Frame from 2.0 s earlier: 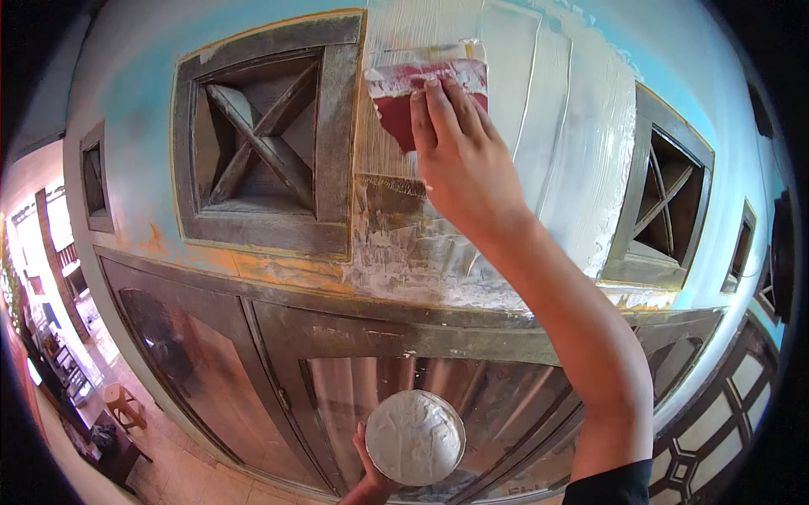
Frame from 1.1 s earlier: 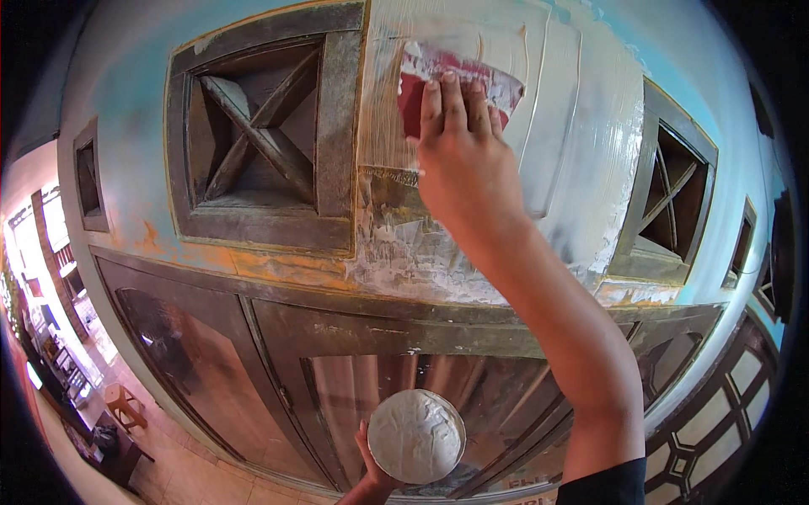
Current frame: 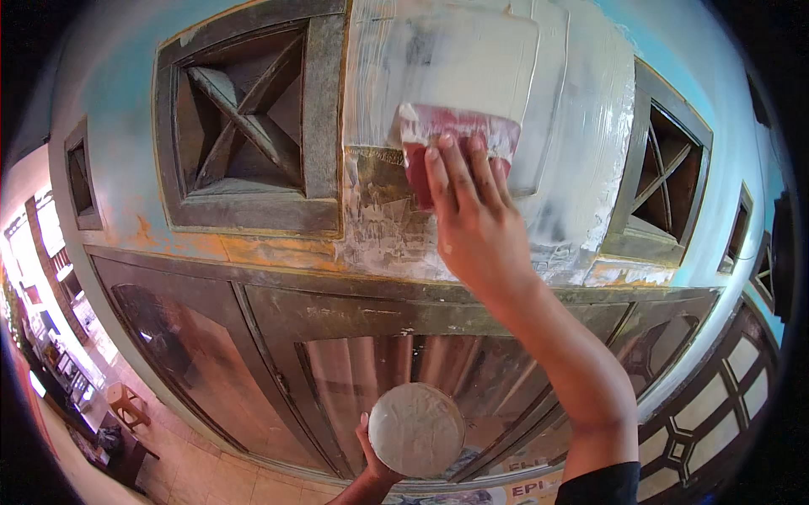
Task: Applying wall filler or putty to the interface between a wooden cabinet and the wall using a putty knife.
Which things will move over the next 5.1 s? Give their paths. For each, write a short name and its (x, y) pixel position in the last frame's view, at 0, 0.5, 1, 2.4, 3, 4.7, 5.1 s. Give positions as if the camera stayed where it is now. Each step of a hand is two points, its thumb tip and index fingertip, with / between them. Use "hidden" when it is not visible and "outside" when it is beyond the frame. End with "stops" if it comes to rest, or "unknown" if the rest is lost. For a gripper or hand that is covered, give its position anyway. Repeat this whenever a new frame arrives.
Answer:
red plastic putty scraper: (458, 151) (485, 66) (439, 179) (406, 21) (399, 236) (404, 157) (424, 90)
round tub of white putty: (416, 431) (432, 412) (439, 416) (432, 426) (425, 426) (399, 409) (407, 407)
left hand: (359, 414)/(412, 396) (369, 393)/(428, 374) (380, 396)/(440, 377) (369, 410)/(423, 391) (363, 408)/(420, 392) (332, 399)/(395, 372) (340, 394)/(402, 370)
right hand: (442, 204)/(437, 149) (481, 103)/(468, 49) (428, 232)/(415, 182) (417, 62)/(392, 26) (394, 272)/(376, 228) (411, 190)/(387, 142) (424, 132)/(406, 88)

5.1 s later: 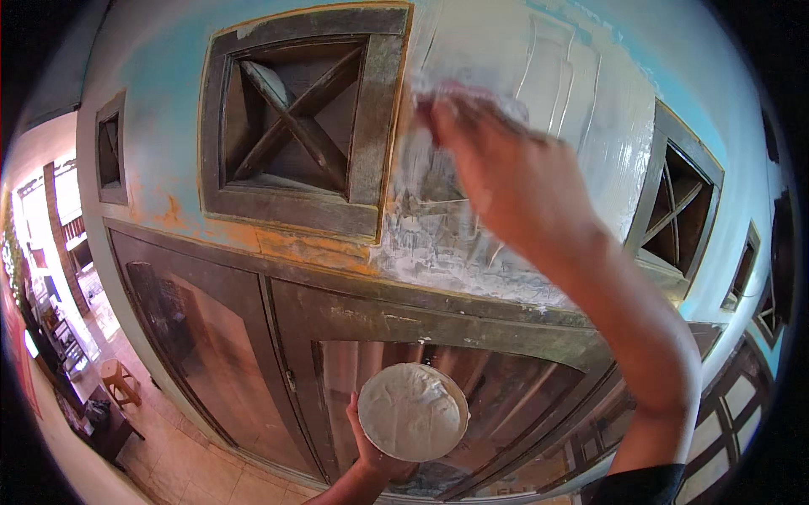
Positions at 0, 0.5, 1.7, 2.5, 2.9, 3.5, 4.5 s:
red plastic putty scraper: (465, 116) (493, 29) (491, 248) (525, 230) (586, 90) (527, 291) (562, 285)
round tub of white putty: (412, 413) (412, 413) (428, 418) (442, 418) (455, 419) (446, 421) (453, 422)
left hand: (349, 394)/(410, 378) (354, 399)/(408, 378) (364, 400)/(423, 385) (380, 401)/(435, 385) (400, 403)/(448, 386) (391, 411)/(437, 391) (394, 412)/(440, 391)
right hand: (461, 154)/(449, 112) (492, 60)/(479, 34) (486, 291)/(480, 250) (518, 273)/(513, 231) (594, 133)/(572, 95) (519, 332)/(514, 297) (555, 314)/(555, 275)

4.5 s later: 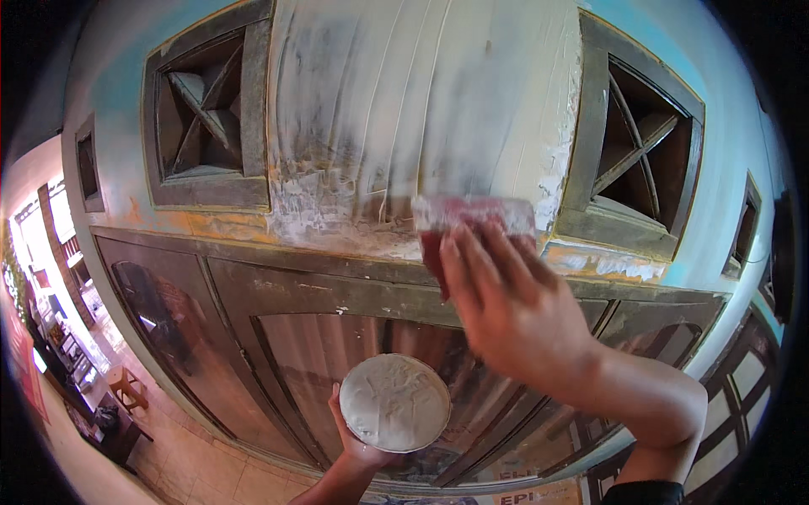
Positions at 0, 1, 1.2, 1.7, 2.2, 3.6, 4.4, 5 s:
red plastic putty scraper: (474, 240) (511, 171) (533, 9) (498, 227) outside (453, 80) outside (376, 252)
round tub of white putty: (394, 403) (405, 405) (411, 401) (351, 370) (361, 344) (289, 329) (268, 330) (271, 321)
left hand: (328, 389)/(382, 369) (344, 391)/(393, 370) (348, 386)/(401, 366) (280, 357)/(359, 321) (286, 331)/(346, 294) (223, 321)/(282, 280) (207, 318)/(265, 270) (205, 317)/(246, 276)
right hand: (470, 276)/(461, 227) (504, 212)/(496, 167) (548, 25)/outside (484, 280)/(480, 237) (553, 2)/outside (446, 131)/(429, 87) outside (381, 300)/(363, 258)

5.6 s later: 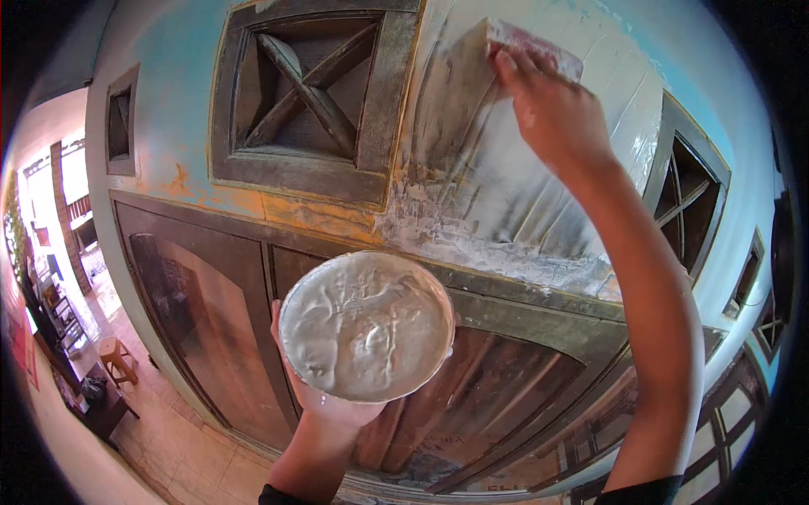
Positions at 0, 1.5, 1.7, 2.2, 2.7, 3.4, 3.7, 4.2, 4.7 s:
red plastic putty scraper: (531, 57) (436, 240) (432, 212) (472, 79) (463, 118) (451, 271) (587, 49) (506, 272) (637, 87)
round tub of white putty: (365, 327) (317, 339) (283, 339) (290, 340) (293, 339) (296, 337) (297, 336) (321, 332) (369, 333)
left hand: (277, 317)/(342, 277) (237, 329)/(339, 286) (202, 335)/(307, 279) (217, 336)/(308, 285) (221, 327)/(308, 281) (227, 323)/(316, 281) (228, 325)/(316, 280) (253, 323)/(342, 278) (297, 320)/(385, 278)
right hand: (515, 93)/(500, 58) (434, 283)/(410, 246) (428, 238)/(412, 199) (455, 117)/(446, 83) (457, 155)/(442, 121) (453, 310)/(435, 276) (582, 78)/(564, 43) (501, 316)/(488, 279) (634, 123)/(625, 93)

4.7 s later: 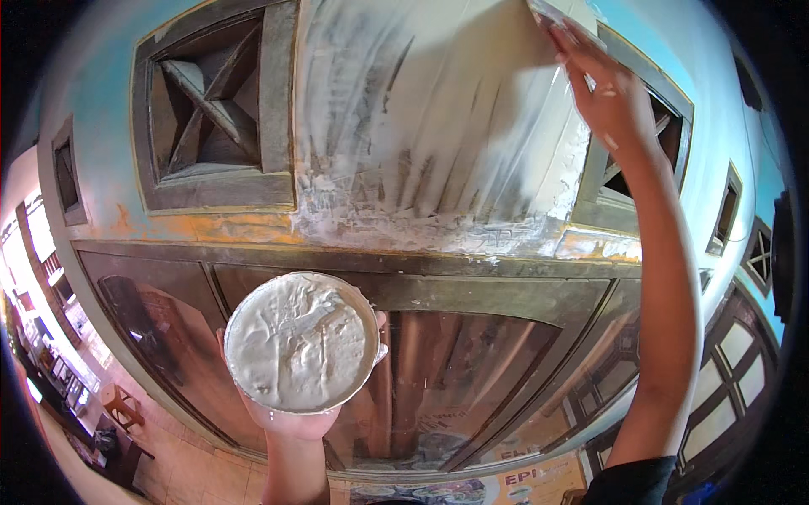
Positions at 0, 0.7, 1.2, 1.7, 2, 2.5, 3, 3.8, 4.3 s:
red plastic putty scraper: (562, 28) (541, 167) (405, 9) (349, 21) (372, 89) (385, 44) (375, 71) (371, 159) (374, 242)
round tub of white putty: (301, 342) (331, 323) (297, 332) (261, 322) (252, 321) (259, 322) (265, 322) (269, 318) (263, 326)
left hand: (229, 342)/(310, 283) (257, 324)/(335, 265) (222, 339)/(303, 272) (196, 326)/(265, 265) (188, 321)/(261, 265) (194, 323)/(266, 265) (199, 325)/(273, 267) (205, 320)/(279, 265) (197, 327)/(272, 270)
right hand: (565, 67)/(550, 36) (557, 218)/(539, 179) (396, 53)/(380, 7) (336, 61)/(317, 24) (361, 154)/(334, 110) (380, 96)/(351, 60) (351, 126)/(338, 85) (356, 220)/(333, 176) (364, 298)/(343, 256)

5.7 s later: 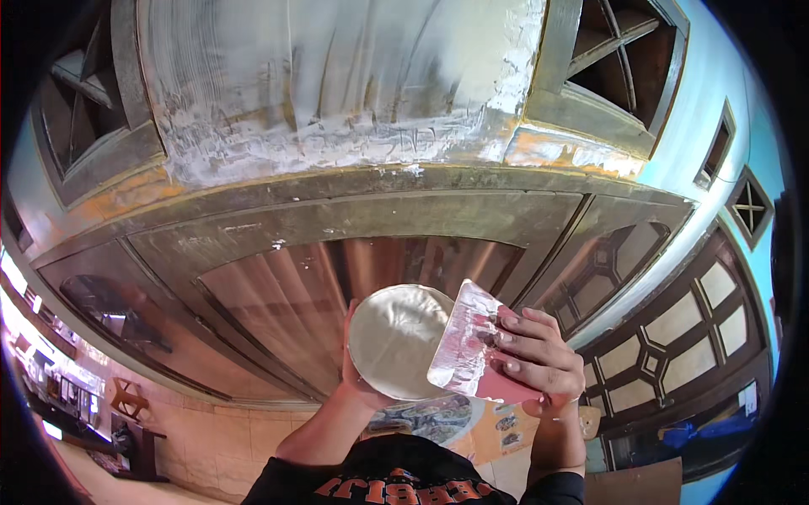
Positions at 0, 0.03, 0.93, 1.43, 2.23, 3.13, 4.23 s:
red plastic putty scraper: (487, 351) (486, 350) (469, 381) (464, 378) (506, 317) (565, 191) (428, 142)
round tub of white putty: (404, 342) (409, 345) (449, 383) (443, 378) hidden (405, 336) (268, 291)
left hand: (349, 315)/(414, 299) (359, 310)/(424, 300) (418, 319)/(489, 342) (409, 319)/(476, 336) unknown
right hand: (514, 378)/(500, 363) (514, 380)/(500, 366) (506, 409)/(475, 401) (504, 403)/(471, 396) (527, 340)/(517, 320) (593, 233)/(580, 188) (426, 201)/(384, 167)

